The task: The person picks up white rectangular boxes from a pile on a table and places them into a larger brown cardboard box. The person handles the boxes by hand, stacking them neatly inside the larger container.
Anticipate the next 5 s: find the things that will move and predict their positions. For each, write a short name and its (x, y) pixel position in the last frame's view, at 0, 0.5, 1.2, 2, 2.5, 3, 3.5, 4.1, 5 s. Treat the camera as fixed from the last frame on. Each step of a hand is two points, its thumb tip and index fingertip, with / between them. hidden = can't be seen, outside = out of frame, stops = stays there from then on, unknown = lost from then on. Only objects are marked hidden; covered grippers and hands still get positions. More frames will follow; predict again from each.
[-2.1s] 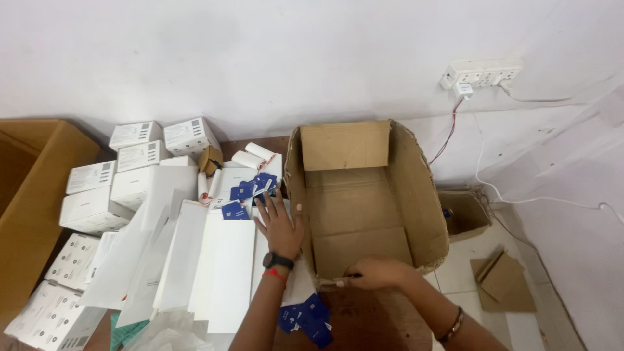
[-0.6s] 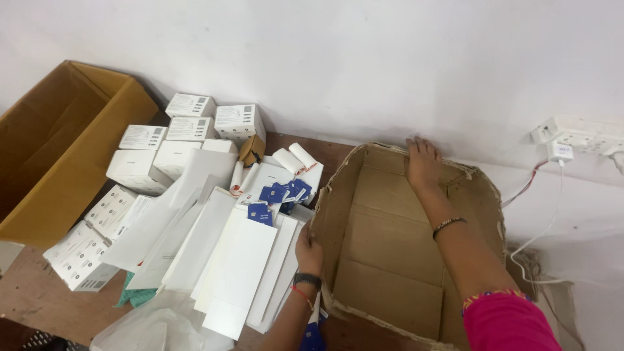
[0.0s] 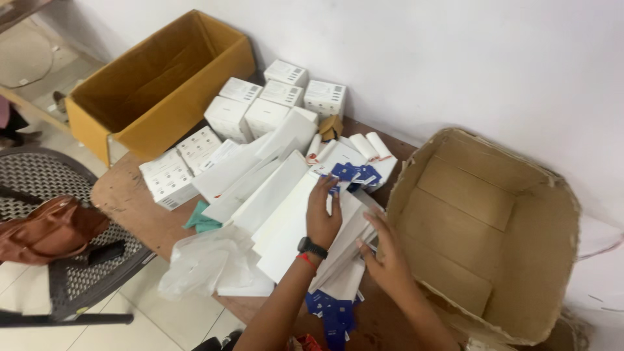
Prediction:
bunch of flat white boxes: hidden hidden (347, 224) (355, 244) (345, 258) (350, 227) (347, 246) (345, 250) (441, 318)
left hand: (334, 197)/(332, 181) (316, 243)/(296, 219) (325, 241)/(318, 220) (344, 262)/(340, 245) (339, 252)/(332, 245) (344, 214)/(342, 207) (338, 222)/(336, 214) (331, 234)/(329, 224) (427, 308)/(431, 288)
right hand: (358, 243)/(366, 215) (336, 254)/(345, 231) (341, 252)/(361, 232) (346, 267)/(368, 243) (353, 265)/(366, 246) (358, 262)/(375, 248) (362, 256)/(367, 239) (358, 255)/(365, 240) (459, 340)/(450, 335)

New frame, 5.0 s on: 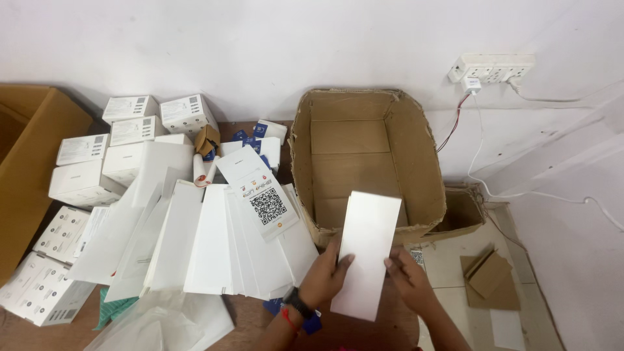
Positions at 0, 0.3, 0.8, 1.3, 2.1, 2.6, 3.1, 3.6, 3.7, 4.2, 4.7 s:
bunch of flat white boxes: (366, 255) (367, 176) (345, 136) stops
white card with QR code: (257, 193) (257, 193) (257, 193) (257, 193) (247, 185) (268, 147) (357, 204) (359, 214) (358, 218) (363, 215) (363, 215)
left hand: (351, 256)/(347, 237) (344, 198)/(329, 175) (347, 237)/(342, 226) (347, 240)/(340, 229) (264, 249)/(267, 240) (255, 248)/(245, 224) (343, 247)/(343, 224) (346, 239)/(345, 229) (346, 238)/(344, 230) (292, 219)/(289, 204) (260, 245)/(253, 233)
right hand: (388, 262)/(382, 262) (384, 178)/(379, 181) (349, 143)/(347, 144) (344, 140)/(341, 147) (244, 217)/(267, 173) (282, 201)/(295, 138) (376, 228)/(351, 186) (363, 225)/(346, 197) (365, 225)/(347, 201) (321, 204)/(319, 184) (271, 248)/(292, 221)

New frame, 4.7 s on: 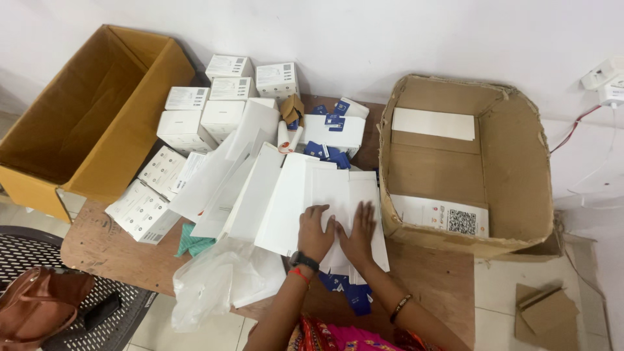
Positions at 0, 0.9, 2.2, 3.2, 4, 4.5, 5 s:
bunch of flat white boxes: (331, 205) (325, 209) (310, 229) (459, 262) (481, 138) (442, 113) (438, 113)
left hand: (331, 220)/(327, 208) (336, 225)/(312, 204) (295, 218)/(293, 209) (430, 261)/(436, 250) (425, 165)/(416, 140) (416, 171)/(429, 149) (401, 162)/(422, 140)
right hand: (336, 226)/(362, 205) (322, 234)/(338, 208) (322, 234)/(329, 209) (444, 272)/(448, 260) (476, 148)/(476, 149) (435, 130)/(432, 131) (429, 129)/(428, 130)

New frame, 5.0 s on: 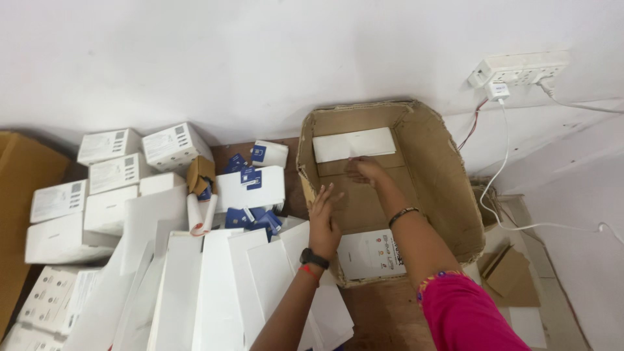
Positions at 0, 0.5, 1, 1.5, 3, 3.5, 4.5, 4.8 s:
bunch of flat white boxes: hidden (291, 305) (294, 288) (301, 300) (384, 178) (364, 181) (356, 148) (353, 144)
left hand: (327, 219)/(341, 193) (269, 304)/(262, 289) (295, 303)/(277, 287) (301, 310)/(291, 301) (353, 209)/(349, 197) (346, 201)/(346, 195) (330, 211)/(327, 174) (330, 213)/(330, 177)
right hand: (348, 162)/(348, 162) (313, 317)/(311, 295) (306, 319)/(306, 299) (314, 304)/(321, 281) (386, 194)/(386, 193) (375, 191)/(373, 184) (358, 154)/(357, 156) (354, 150)/(347, 160)

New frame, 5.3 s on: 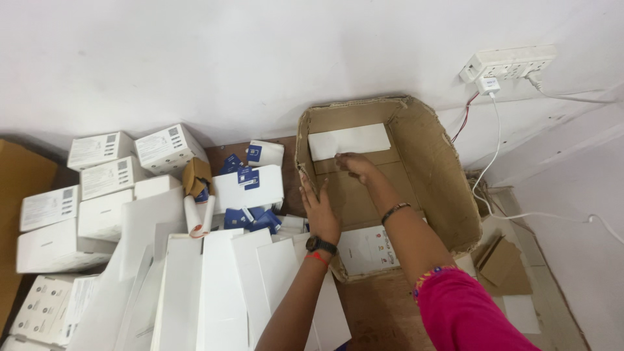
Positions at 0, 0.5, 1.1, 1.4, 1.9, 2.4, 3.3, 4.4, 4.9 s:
bunch of flat white boxes: (277, 278) (288, 292) (284, 282) (277, 284) (281, 291) (329, 228) (364, 186) (351, 143) (348, 144)
left hand: (331, 208)/(326, 178) (269, 306)/(254, 291) (292, 319)/(261, 305) (286, 313)/(254, 303) (274, 309)/(262, 297) (313, 273)/(304, 248) (348, 194)/(348, 189) (321, 199)/(319, 192) (321, 201)/(319, 195)
right hand: (337, 155)/(337, 158) (327, 317)/(333, 295) (301, 329)/(319, 288) (290, 347)/(301, 301) (295, 329)/(298, 299) (339, 259)/(338, 235) (371, 194)/(375, 182) (350, 149)/(348, 152) (355, 155)/(346, 159)

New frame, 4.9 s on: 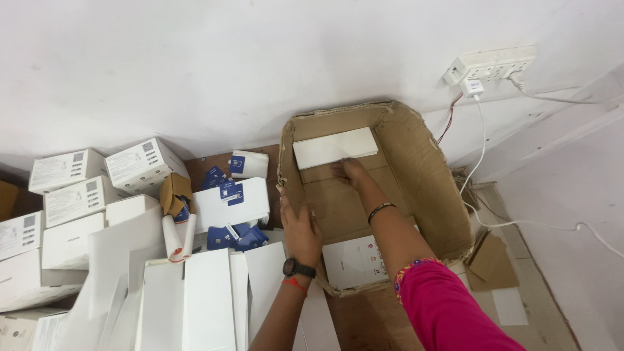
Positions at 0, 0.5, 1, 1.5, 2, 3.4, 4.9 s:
bunch of flat white boxes: (335, 147) (336, 160) stops
bunch of flat white boxes: (268, 283) (268, 283) (284, 290) (286, 294) (285, 306) (267, 323) (357, 187)
left hand: (312, 213)/(309, 207) (307, 259)/(300, 239) (279, 317)/(254, 303) (287, 310)/(270, 303) (284, 320)/(264, 310) (264, 345)/(245, 326) (336, 201)/(330, 190)
right hand: (343, 158)/(335, 162) (334, 218)/(322, 200) (304, 323)/(319, 291) (306, 325)/(307, 299) (307, 335)/(300, 310) (297, 342)/(292, 313) (366, 200)/(369, 197)

